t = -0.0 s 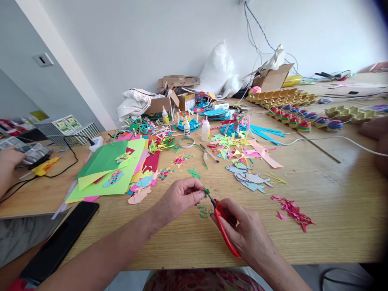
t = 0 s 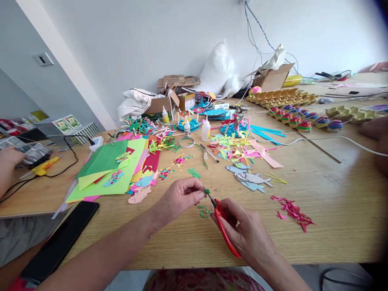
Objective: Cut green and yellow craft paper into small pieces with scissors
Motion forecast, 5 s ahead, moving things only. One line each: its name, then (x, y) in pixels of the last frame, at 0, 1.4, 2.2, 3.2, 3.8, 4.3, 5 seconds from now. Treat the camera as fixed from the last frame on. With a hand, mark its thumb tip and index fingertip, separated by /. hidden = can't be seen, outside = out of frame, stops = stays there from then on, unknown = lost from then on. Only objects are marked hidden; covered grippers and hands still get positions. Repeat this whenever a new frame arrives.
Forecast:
red-handled scissors: (221, 221) (223, 226) (222, 227) (223, 229) (229, 218) (231, 213) (232, 215)
small green paper piece: (207, 192) (204, 196) (203, 198) (202, 198) (178, 182) hidden hidden
left hand: (206, 195)/(205, 197) (204, 196)/(203, 199) (204, 198)/(202, 201) (203, 200)/(201, 202) (176, 182)/(176, 186) (163, 173)/(162, 178) (189, 173)/(189, 172)
right hand: (214, 212)/(220, 221) (212, 215)/(218, 229) (212, 217)/(221, 233) (214, 220)/(223, 236) (222, 211)/(227, 219) (224, 211)/(229, 218) (226, 210)/(232, 222)

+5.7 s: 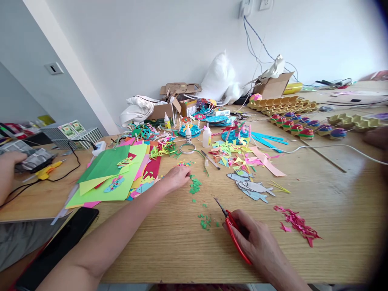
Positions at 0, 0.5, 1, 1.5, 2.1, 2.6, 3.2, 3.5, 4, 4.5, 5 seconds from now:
red-handled scissors: (232, 226) (239, 210) (220, 201) (218, 203) (224, 200) (227, 205) (224, 228) (224, 228) (225, 235) (224, 239) (224, 241)
small green paper piece: (192, 176) (203, 195) (208, 204) (207, 206) (208, 202) (212, 203) (212, 195) (213, 196) (210, 201) (208, 205) (204, 204)
left hand: (187, 177)/(190, 180) (203, 197)/(203, 195) (210, 207)/(205, 206) (209, 209)/(201, 205) (205, 202)/(206, 207) (213, 206)/(210, 208) (214, 197)/(212, 200) (215, 201)/(213, 203) (212, 204)/(209, 207) (208, 203)/(206, 207) (208, 205)/(203, 207)
right hand: (226, 221)/(232, 232) (222, 211)/(228, 210) (211, 202)/(214, 199) (210, 205)/(213, 202) (213, 202)/(217, 198) (216, 204)/(221, 204) (217, 221)/(222, 227) (218, 221)/(222, 229) (217, 225)/(222, 236) (216, 229)/(222, 242) (216, 231)/(225, 246)

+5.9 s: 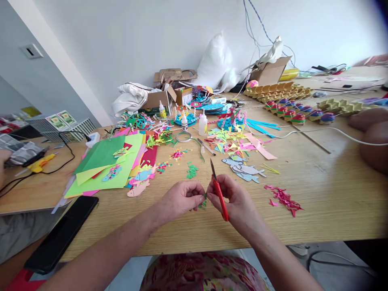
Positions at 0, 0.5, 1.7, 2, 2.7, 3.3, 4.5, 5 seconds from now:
red-handled scissors: (219, 191) (216, 209) (215, 214) (215, 214) (208, 192) (212, 188) (216, 210) (216, 212)
small green paper piece: (206, 196) (199, 180) (201, 187) (197, 186) (200, 195) (202, 190) (201, 184) (201, 185)
left hand: (205, 201)/(204, 202) (200, 182)/(198, 186) (200, 187)/(198, 189) (198, 187)/(196, 188) (197, 197)/(201, 199) (203, 193)/(203, 196) (203, 185)/(200, 186) (203, 187)/(200, 188)
right hand: (207, 193)/(210, 190) (209, 203)/(213, 211) (207, 206)/(214, 216) (207, 207)/(214, 218) (203, 192)/(204, 190) (204, 189)/(206, 188) (208, 202)/(214, 212) (209, 204)/(214, 214)

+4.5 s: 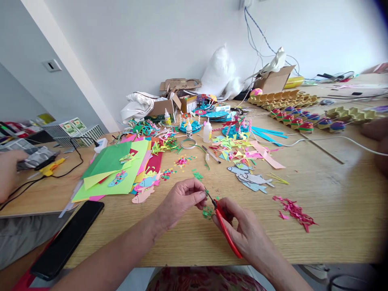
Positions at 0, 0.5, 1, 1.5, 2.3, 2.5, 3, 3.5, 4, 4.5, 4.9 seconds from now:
red-handled scissors: (222, 221) (222, 223) (223, 226) (230, 220) (233, 216) (234, 216) (235, 214) (237, 216) (237, 218) (237, 219) (235, 195)
small green paper piece: (207, 193) (207, 195) (205, 196) (183, 183) hidden hidden hidden hidden hidden hidden hidden
small green paper piece: hidden hidden hidden hidden hidden hidden hidden hidden hidden (194, 179) (209, 182)
left hand: (208, 194)/(206, 195) (209, 196)/(206, 198) (207, 197)/(204, 198) (182, 184)/(182, 186) (170, 175)/(173, 178) (185, 182)/(188, 185) (193, 184)/(194, 186) (192, 183)/(193, 184) (192, 183)/(193, 186) (192, 180)/(193, 180) (209, 184)/(208, 182)
right hand: (214, 212)/(221, 223) (215, 214)/(220, 225) (214, 217)/(222, 231) (220, 216)/(226, 226) (223, 215)/(232, 226) (224, 212)/(233, 224) (226, 209)/(234, 222) (227, 210)/(234, 225) (227, 213)/(233, 226) (226, 214)/(234, 227) (221, 196)/(223, 191)

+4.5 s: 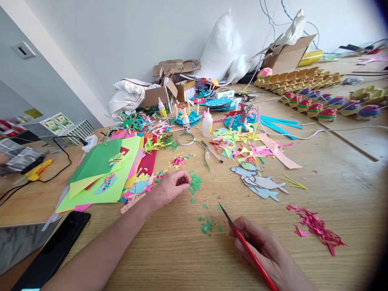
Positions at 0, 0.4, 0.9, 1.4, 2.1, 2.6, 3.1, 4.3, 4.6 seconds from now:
red-handled scissors: (243, 242) (241, 213) (229, 205) (232, 236) (233, 239) (235, 244) (234, 245) (220, 226) (232, 216)
small green paper piece: (190, 185) (208, 195) (213, 207) (209, 198) (216, 206) (215, 208) (210, 209) (214, 213) (215, 214)
left hand: (189, 187)/(189, 187) (208, 199)/(206, 195) (218, 214)/(216, 210) (212, 202)/(209, 204) (220, 213)/(218, 214) (215, 211)/(213, 211) (212, 211)/(210, 210) (211, 230)/(212, 237) (218, 221)/(218, 222)
right hand: (230, 236)/(240, 251) (223, 214)/(226, 206) (217, 206)/(220, 201) (225, 227)/(230, 234) (224, 227)/(230, 237) (226, 232)/(232, 242) (225, 235)/(233, 247) (217, 223)/(216, 225) (220, 215)/(223, 213)

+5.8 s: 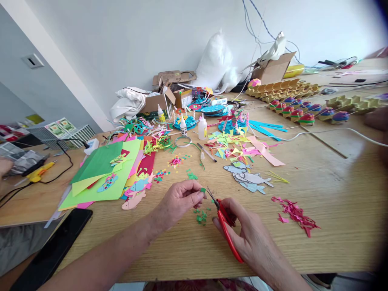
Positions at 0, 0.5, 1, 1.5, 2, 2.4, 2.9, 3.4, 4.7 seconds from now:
red-handled scissors: (224, 222) (221, 222) (222, 227) (224, 230) (224, 231) (228, 231) (234, 226) (236, 227) (239, 227)
small green paper piece: (203, 191) (207, 193) (207, 195) (206, 198) (202, 199) (193, 195) hidden hidden hidden
left hand: (207, 194)/(204, 200) (210, 198)/(208, 202) (209, 200)/(208, 203) (206, 202)/(204, 204) (202, 200)/(201, 204) (193, 194)/(192, 197) (156, 177)/(155, 183) (158, 175)/(157, 181) (187, 187)/(187, 188)
right hand: (217, 215)/(222, 223) (214, 214)/(219, 221) (215, 217)/(222, 226) (217, 219)/(222, 230) (215, 219)/(223, 233) (218, 222)/(227, 237) (225, 222)/(233, 236) (226, 222)/(232, 234) (229, 218)/(237, 233)

